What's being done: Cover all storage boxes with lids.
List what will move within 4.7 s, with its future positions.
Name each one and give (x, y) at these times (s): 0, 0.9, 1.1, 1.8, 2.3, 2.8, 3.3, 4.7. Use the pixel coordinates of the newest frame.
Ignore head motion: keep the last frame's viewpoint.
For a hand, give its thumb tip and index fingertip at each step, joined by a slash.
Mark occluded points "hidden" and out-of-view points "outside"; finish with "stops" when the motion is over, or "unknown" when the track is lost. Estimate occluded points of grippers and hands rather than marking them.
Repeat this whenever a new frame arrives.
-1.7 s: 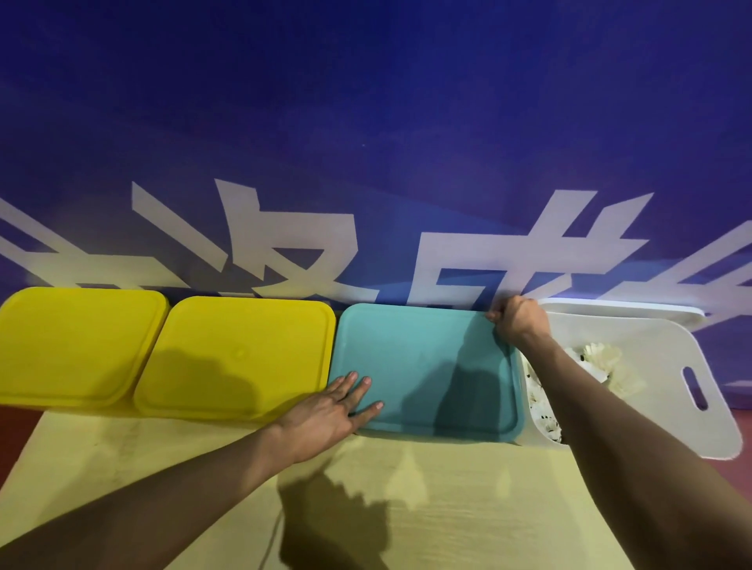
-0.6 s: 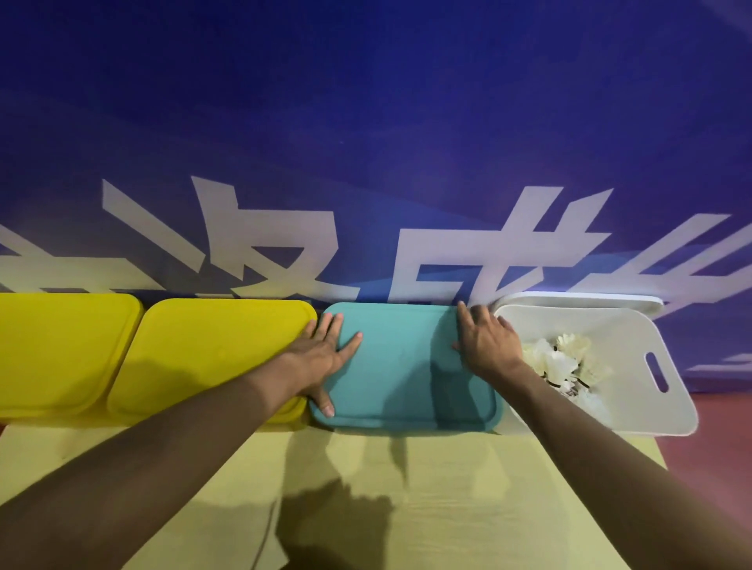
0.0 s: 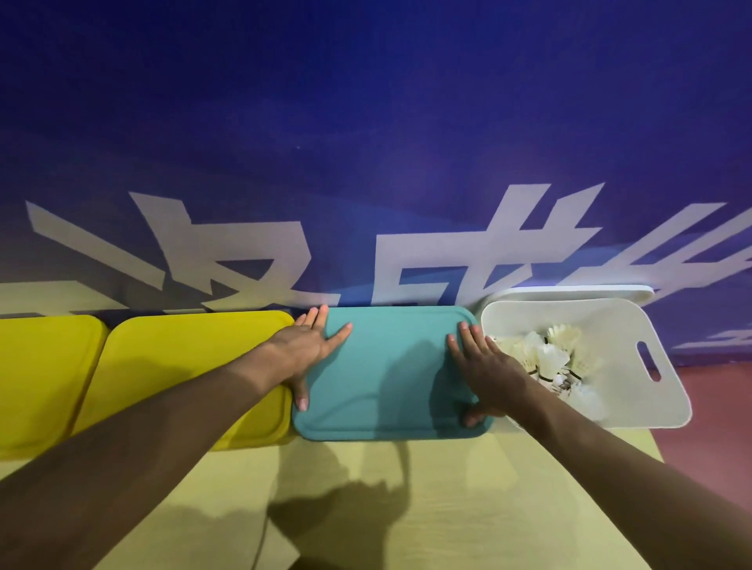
left hand: (303, 409)/(348, 318) (342, 443)/(379, 360) (318, 450)/(367, 375) (300, 412)/(357, 401) (312, 433)/(349, 375) (316, 396)/(302, 385) (324, 416)/(306, 376) (305, 418)/(329, 386)
right hand: (462, 419)/(454, 330) (433, 440)/(437, 351) (436, 437)/(439, 359) (429, 433)/(445, 356) (428, 443)/(444, 367) (414, 429)/(436, 362) (355, 455)/(351, 392) (319, 437)/(329, 402)

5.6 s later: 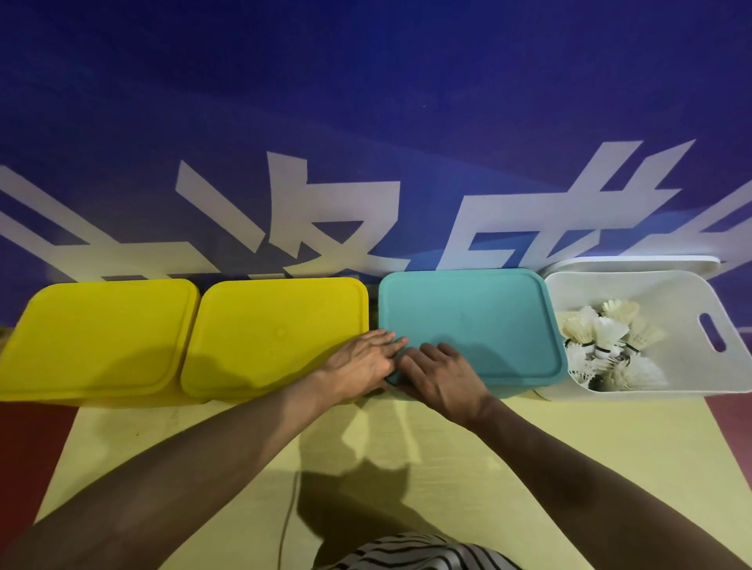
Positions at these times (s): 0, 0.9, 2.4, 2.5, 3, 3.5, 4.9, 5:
left hand: (393, 379)/(404, 349) (390, 378)/(403, 355) (383, 365)/(396, 288) (383, 363)/(399, 284) (386, 361)/(401, 281) (387, 361)/(400, 283) (374, 386)/(414, 312) (370, 389)/(415, 316)
right hand: (395, 378)/(406, 362) (395, 383)/(404, 365) (517, 373)/(544, 337) (521, 362)/(549, 308) (533, 311)/(546, 303) (525, 261)/(530, 270) (518, 279)/(517, 283) (517, 279)/(517, 286)

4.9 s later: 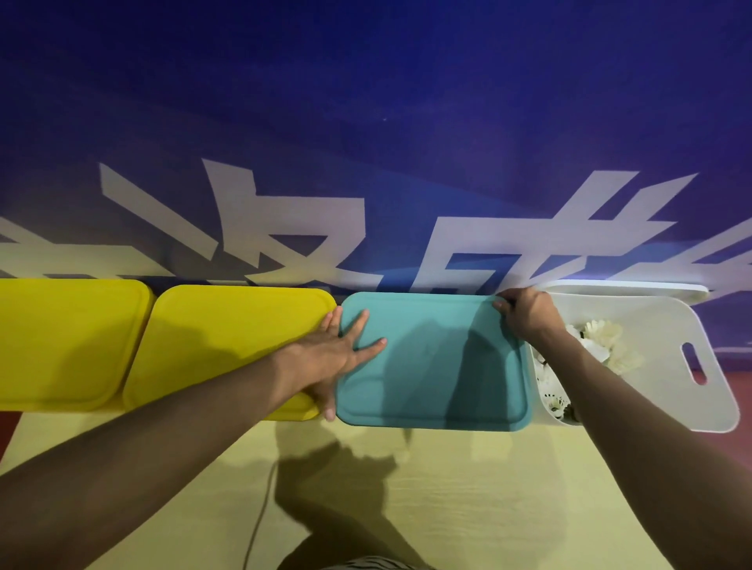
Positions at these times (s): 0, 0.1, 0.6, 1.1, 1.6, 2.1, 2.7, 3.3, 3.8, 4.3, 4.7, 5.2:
left hand: (334, 412)/(384, 332) (330, 414)/(385, 336) (333, 415)/(383, 340) (334, 413)/(383, 339) (334, 414)/(384, 339) (334, 415)/(384, 340) (333, 413)/(385, 340) (334, 396)/(387, 335) (342, 432)/(381, 346) (341, 399)/(385, 389) (359, 431)/(388, 384) (340, 415)/(388, 391)
right hand: (498, 299)/(497, 303) (497, 299)/(497, 306) (502, 298)/(505, 303) (499, 298)/(501, 296) (500, 300)/(500, 303) (507, 304)/(503, 309) (502, 313)/(511, 300) (504, 301)/(509, 298) (496, 306)/(496, 311) (475, 310)/(491, 311) (467, 311)/(493, 299) (464, 311)/(492, 304)

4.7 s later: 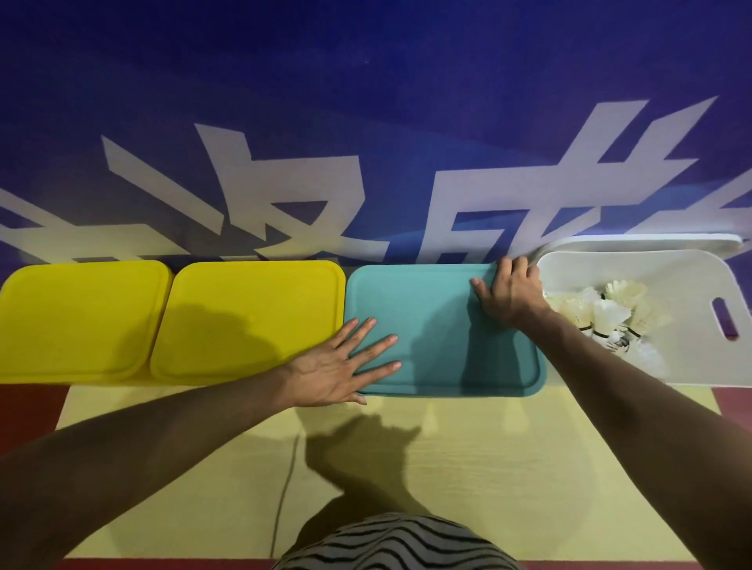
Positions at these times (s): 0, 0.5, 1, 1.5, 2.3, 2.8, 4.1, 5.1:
teal plastic lid: (443, 328) (441, 328) (440, 328) (439, 328) (440, 334) (438, 336) (446, 340) (447, 345)
left hand: (371, 394)/(397, 349) (353, 381)/(398, 355) (361, 378)/(395, 353) (372, 387)/(397, 349) (379, 296)/(380, 264) (369, 289)/(372, 263) (389, 275)/(388, 280) (447, 292)/(457, 264)
right hand: (477, 276)/(504, 263) (474, 276)/(503, 267) (475, 278)/(502, 266) (474, 272)/(503, 270) (529, 371)/(533, 400) (540, 375)/(547, 390) (549, 376)/(554, 382) (554, 374)/(556, 394)

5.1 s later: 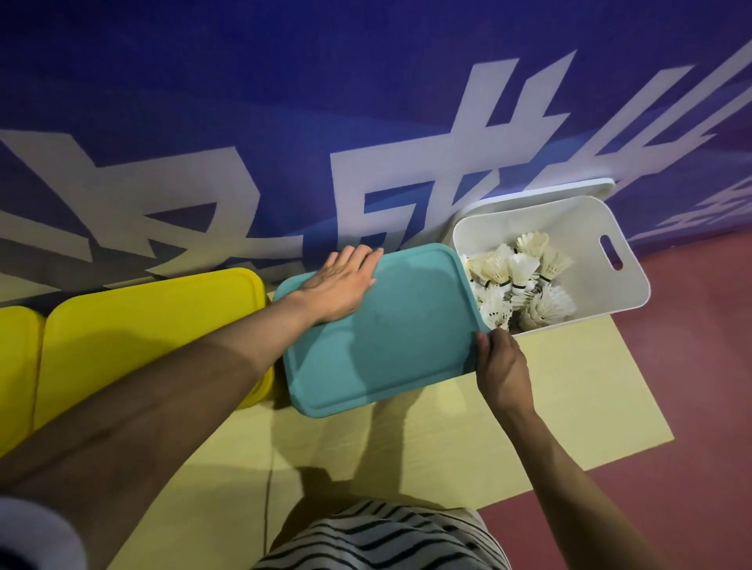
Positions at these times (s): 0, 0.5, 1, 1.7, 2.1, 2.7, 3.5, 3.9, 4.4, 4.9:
teal plastic lid: (381, 329) (381, 326) (381, 329) (377, 329) (379, 330) (378, 334) (399, 329) stops
white plastic lid: (533, 197) (533, 197) (533, 197) (533, 197) (533, 197) (533, 197) (545, 209) (576, 210) (595, 282) (585, 292)
left hand: (372, 275)/(377, 245) (421, 262)/(429, 237) (447, 257)/(457, 253) (434, 264)/(450, 240) (334, 343)/(325, 269) (330, 373)/(327, 291) (458, 329)/(442, 249) (493, 291)/(475, 202) (528, 351)/(527, 270) (538, 380)/(542, 306)
right hand: (484, 334)/(488, 351) (481, 330)/(491, 349) (477, 326)/(486, 340) (478, 329)/(483, 298) (442, 350)/(441, 300) (416, 364)/(424, 312) (550, 198)/(539, 204) (603, 208)/(590, 201) (597, 337)/(583, 311) (600, 355)/(584, 325)

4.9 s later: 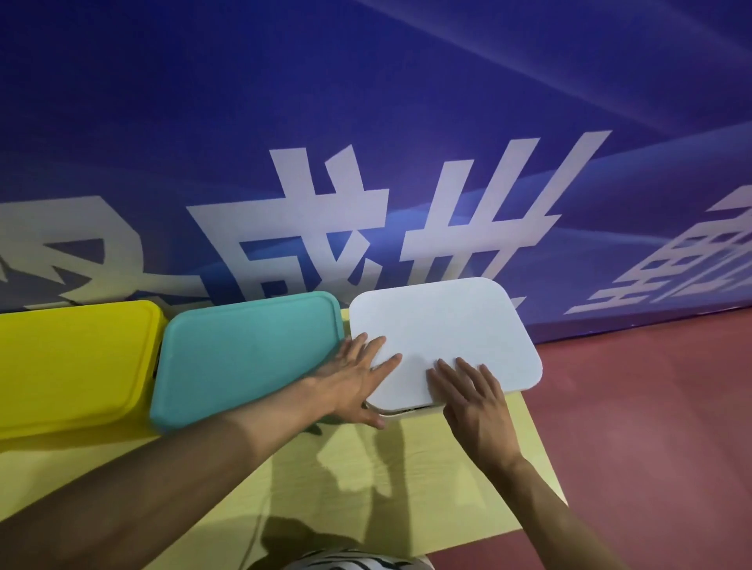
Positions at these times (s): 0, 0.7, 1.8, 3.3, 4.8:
white plastic lid: (442, 342) (436, 345) (436, 342) (440, 344) (422, 315)
left hand: (385, 421)/(399, 351) (383, 417)/(402, 358) (393, 417)/(415, 367) (378, 404)/(426, 381) (359, 332)/(362, 278)
right hand: (454, 403)/(436, 372) (493, 361)/(531, 342) (501, 370)/(524, 340) (484, 394)/(517, 350) (447, 321)/(450, 265)

